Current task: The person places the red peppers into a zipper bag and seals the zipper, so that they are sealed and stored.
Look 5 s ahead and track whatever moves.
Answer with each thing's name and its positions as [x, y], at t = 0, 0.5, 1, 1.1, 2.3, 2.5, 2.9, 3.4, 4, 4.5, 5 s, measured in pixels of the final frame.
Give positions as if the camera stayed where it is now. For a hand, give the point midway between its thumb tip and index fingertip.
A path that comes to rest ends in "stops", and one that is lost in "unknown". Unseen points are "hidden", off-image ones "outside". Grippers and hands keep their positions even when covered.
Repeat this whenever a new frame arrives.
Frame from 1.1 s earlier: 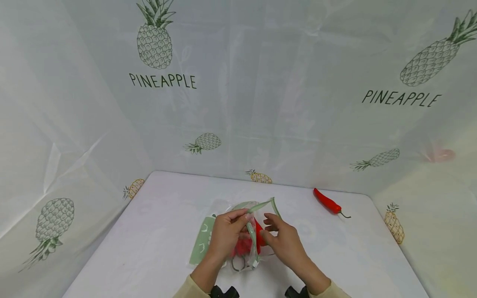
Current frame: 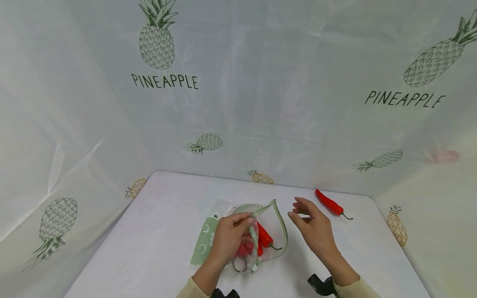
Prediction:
right hand: [295, 209] [312, 200] [326, 195] [327, 195] [338, 193] [337, 195] [336, 199] [330, 207] [327, 209] [328, 207] [326, 204]

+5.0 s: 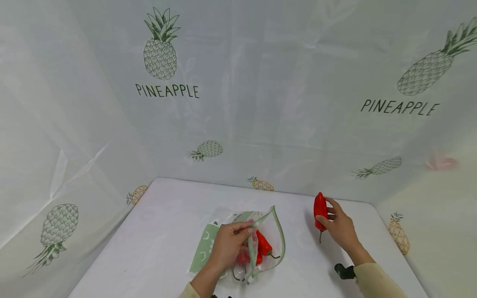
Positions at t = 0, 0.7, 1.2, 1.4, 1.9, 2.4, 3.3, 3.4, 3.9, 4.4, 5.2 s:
red chili pepper: [320, 211] [314, 212] [309, 214] [307, 214] [301, 219] [291, 226] [271, 247] [271, 245] [268, 234] [259, 234] [261, 236]
left hand: [257, 230] [255, 229] [255, 229] [255, 229] [255, 229] [256, 228] [261, 229] [262, 231] [267, 239] [260, 230] [259, 231]
right hand: [326, 210] [319, 211] [315, 211] [312, 212] [306, 216] [294, 223] [269, 241] [267, 239] [266, 226] [263, 232] [290, 219]

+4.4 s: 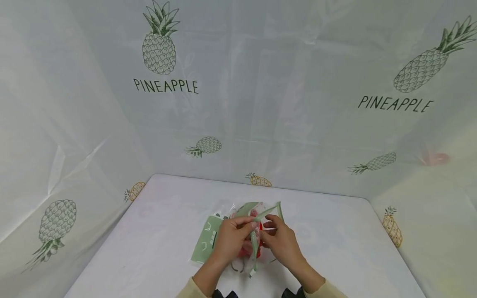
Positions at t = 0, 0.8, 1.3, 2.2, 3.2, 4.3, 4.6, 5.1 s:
clear zipper bag with green print: [238, 235] [238, 236] [239, 237] [239, 237] [240, 238] [243, 235] [250, 224] [254, 215]
left hand: [260, 225] [258, 226] [261, 229] [265, 237] [259, 244] [249, 272] [242, 250] [228, 221]
right hand: [262, 227] [288, 214] [283, 207] [278, 214] [281, 213] [289, 210] [300, 213] [302, 243]

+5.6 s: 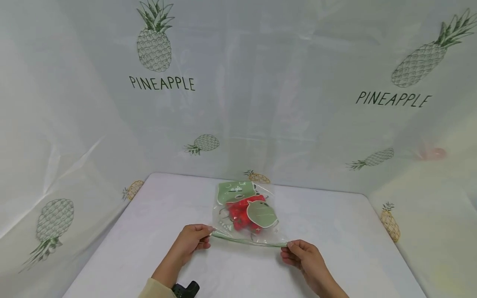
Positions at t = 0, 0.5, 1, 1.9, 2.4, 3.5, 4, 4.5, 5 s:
left hand: [213, 234] [213, 234] [217, 237] [212, 243] [213, 245] [215, 244] [217, 244] stops
right hand: [288, 248] [290, 244] [296, 245] [295, 247] [295, 245] [262, 245] [231, 249] [219, 245] [219, 246]

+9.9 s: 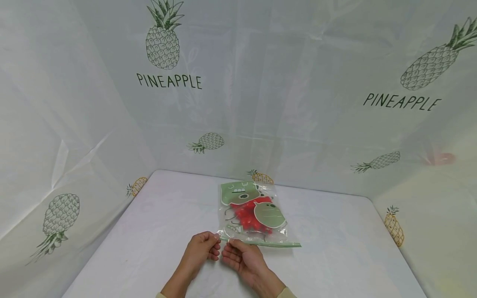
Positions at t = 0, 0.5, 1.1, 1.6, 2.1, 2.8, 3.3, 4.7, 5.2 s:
right hand: [228, 245] [231, 245] [232, 245] [235, 245] [237, 246] [241, 247] [244, 248] [253, 250] [253, 250]

